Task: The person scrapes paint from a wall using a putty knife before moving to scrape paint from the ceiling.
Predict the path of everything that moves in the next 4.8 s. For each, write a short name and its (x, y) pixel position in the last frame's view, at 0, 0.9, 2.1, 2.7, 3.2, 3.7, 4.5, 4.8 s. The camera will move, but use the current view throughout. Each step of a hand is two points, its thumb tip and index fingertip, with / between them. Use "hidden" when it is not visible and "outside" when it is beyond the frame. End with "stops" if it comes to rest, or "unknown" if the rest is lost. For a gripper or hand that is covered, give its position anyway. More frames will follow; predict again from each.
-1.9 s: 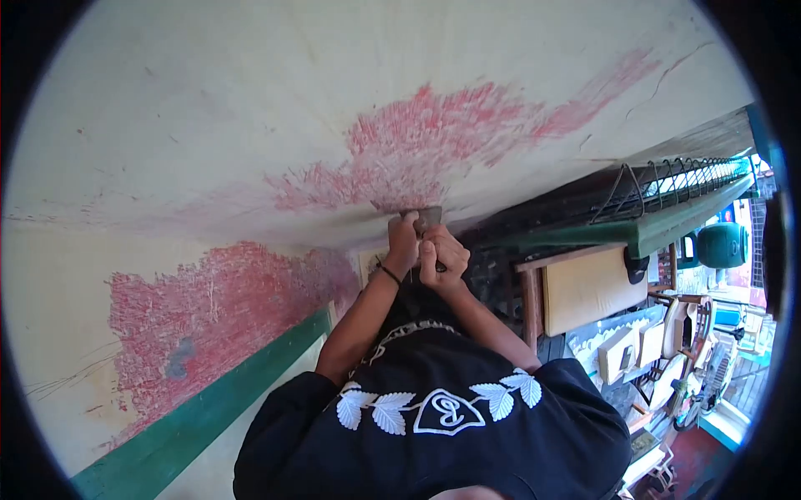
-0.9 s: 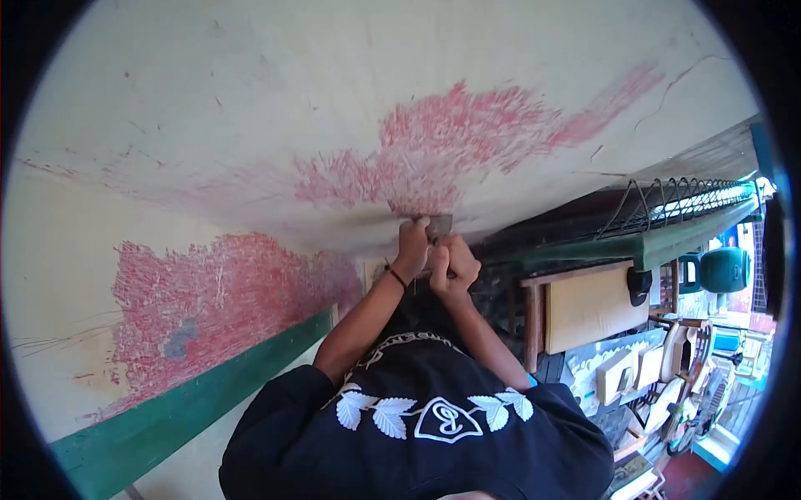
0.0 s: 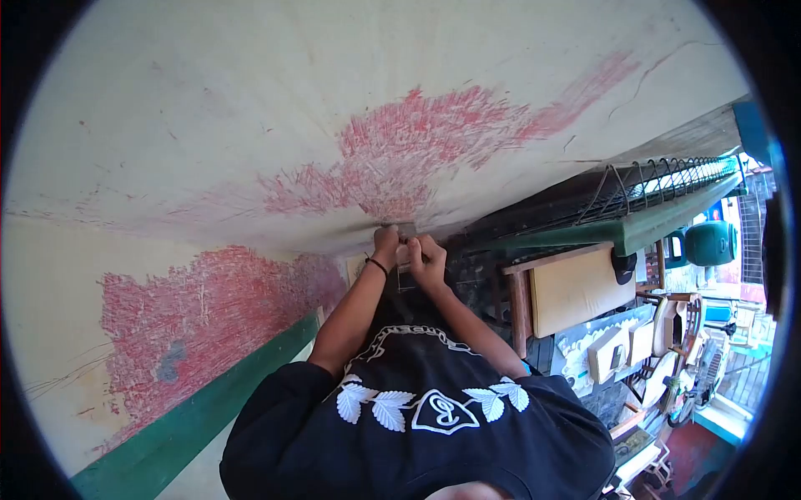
metal putty knife with dark handle: (404, 234) (377, 234) (385, 229) stops
right hand: (419, 240)/(416, 248) (359, 288)/(374, 291) (374, 262)/(376, 265) (377, 289)/(384, 294) (370, 271)/(382, 283) (369, 268)/(376, 278) (370, 274)/(376, 282) (371, 280)/(377, 288)

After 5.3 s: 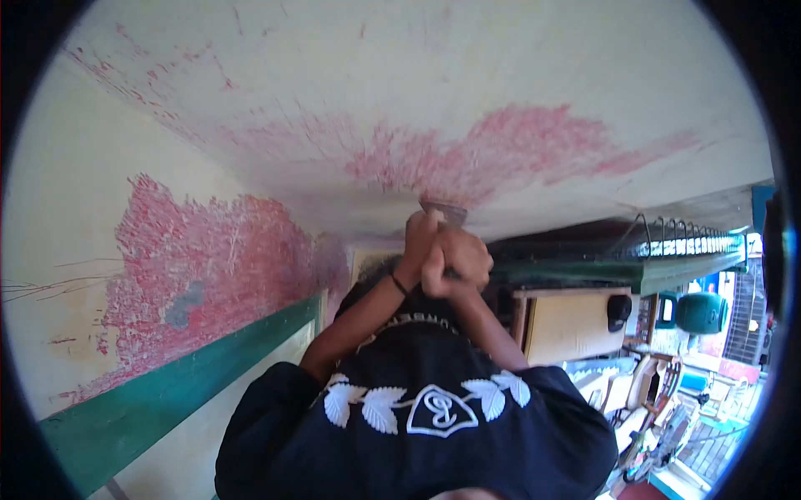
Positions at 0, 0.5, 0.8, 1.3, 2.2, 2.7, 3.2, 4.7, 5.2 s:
left hand: (447, 227)/(443, 220) (449, 224)/(437, 222) (448, 223)/(438, 222) (437, 215)/(435, 231) (441, 213)/(433, 224) (442, 215)/(435, 222) (433, 211)/(434, 229) (429, 201)/(428, 222) (431, 206)/(424, 222)

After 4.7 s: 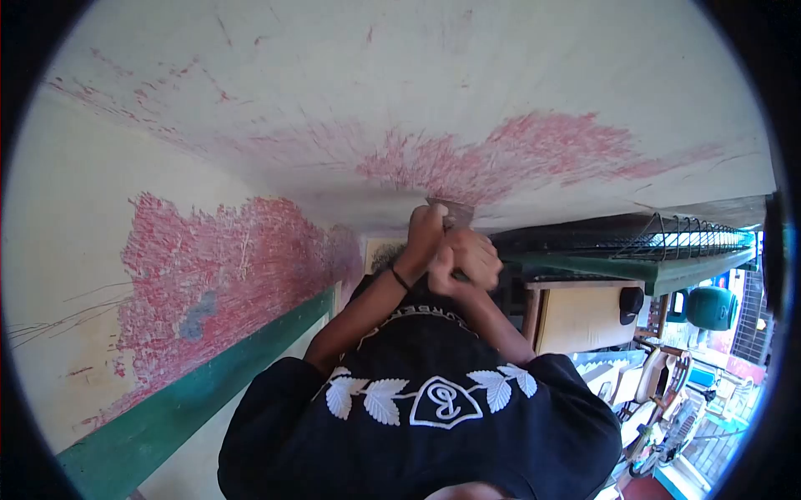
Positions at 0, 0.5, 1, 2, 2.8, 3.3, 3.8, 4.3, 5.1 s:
metal putty knife with dark handle: (457, 219) (450, 219) (448, 220) (495, 280) (504, 317) (507, 316) (516, 315) (508, 274) (463, 213)
left hand: (443, 199)/(443, 220) (445, 203)/(439, 219) (446, 218)/(436, 226) outside unknown
right hand: (449, 244)/(451, 255) (444, 255)/(442, 260) (437, 253)/(443, 262) (500, 272)/(504, 293) (505, 308)/(512, 324) (508, 307)/(515, 323) (519, 306)/(523, 321) (519, 285)/(520, 304) (453, 251)/(457, 264)

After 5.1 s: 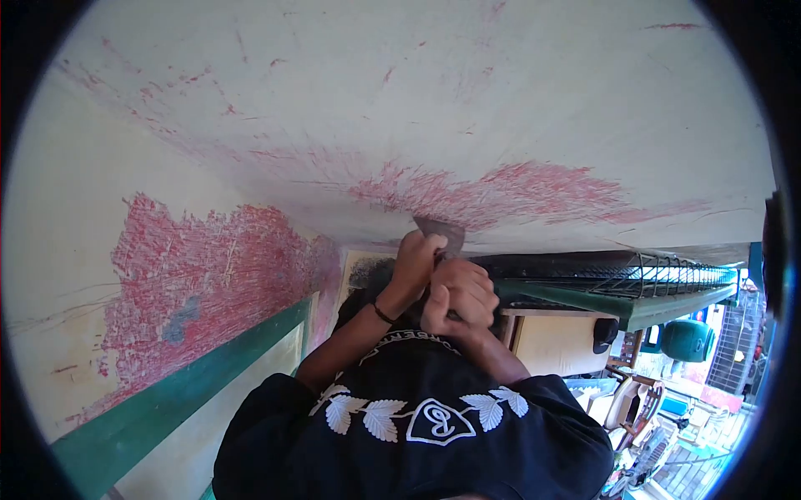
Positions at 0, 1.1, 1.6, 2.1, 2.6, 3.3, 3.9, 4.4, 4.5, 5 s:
metal putty knife with dark handle: (448, 242) (441, 250) (439, 252) (444, 252) (444, 250) (431, 248) (433, 247) (437, 248) (429, 248) (429, 247)
left hand: (440, 246)/(432, 251) (445, 265)/(431, 246) (441, 264)/(429, 244) (442, 264)/(434, 246) (437, 263)/(433, 248) (431, 252)/(422, 244) (429, 254)/(421, 242) (422, 239)/(418, 242) (426, 234)/(421, 241) (421, 237)/(415, 249)
right hand: (435, 281)/(437, 293) (416, 289)/(420, 306) (415, 288)/(420, 305) (417, 290)/(428, 309) (424, 293)/(433, 311) (415, 288)/(423, 303) (411, 285)/(420, 300) (417, 285)/(422, 300) (414, 278)/(417, 292) (414, 276)/(425, 292)

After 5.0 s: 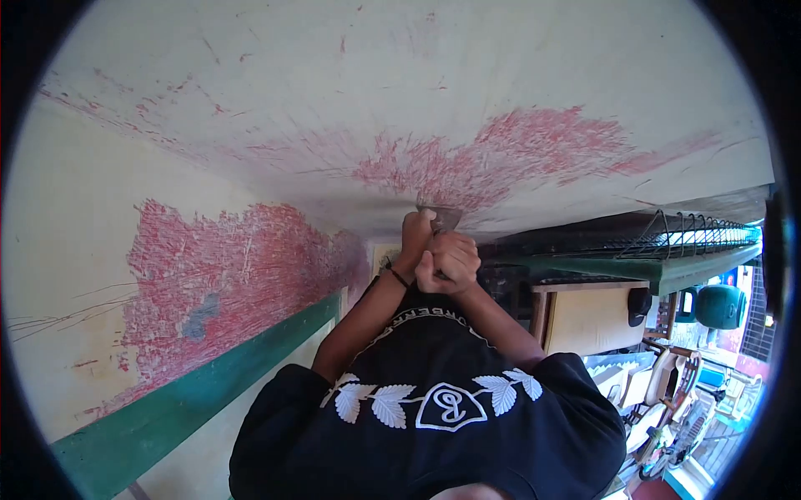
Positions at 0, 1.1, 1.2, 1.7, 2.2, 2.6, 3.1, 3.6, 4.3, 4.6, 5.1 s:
left hand: (436, 217)/(432, 229) (437, 214)/(440, 228) (435, 213)/(438, 229) (432, 212)/(440, 228) stops
right hand: (429, 253)/(442, 268) (431, 259)/(444, 276) (430, 258)/(443, 274) (429, 259)/(442, 274) (436, 257)/(444, 270) (444, 255)/(453, 271) (444, 255)/(452, 271) (444, 255)/(450, 270) (452, 251)/(453, 263) stops

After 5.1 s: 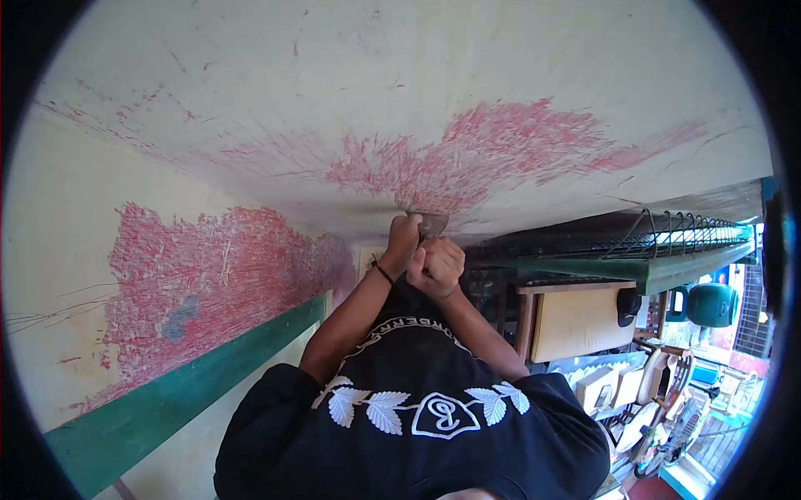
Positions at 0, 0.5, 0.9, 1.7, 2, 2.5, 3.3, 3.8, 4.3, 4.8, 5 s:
metal putty knife with dark handle: (429, 227) (428, 228) (437, 230) (432, 225) (434, 228) (465, 263) (465, 282) (411, 224) (420, 218) stops
left hand: (423, 215)/(424, 232) (418, 215)/(418, 232) (422, 214)/(421, 233) (419, 204)/(422, 221) (423, 204)/(422, 229) (432, 237)/(439, 237) (420, 234)/(450, 250) (427, 199)/(462, 222) (432, 213)/(448, 229) (429, 216)/(435, 234) (431, 222)/(432, 236)
right hand: (429, 252)/(428, 264) (426, 252)/(428, 267) (433, 255)/(434, 273) (427, 248)/(428, 266) (425, 261)/(425, 279) (515, 252)/(500, 272) (468, 310)/(479, 306) (397, 267)/(417, 279) (396, 267)/(407, 275) (399, 262)/(402, 269) (397, 254)/(400, 262)

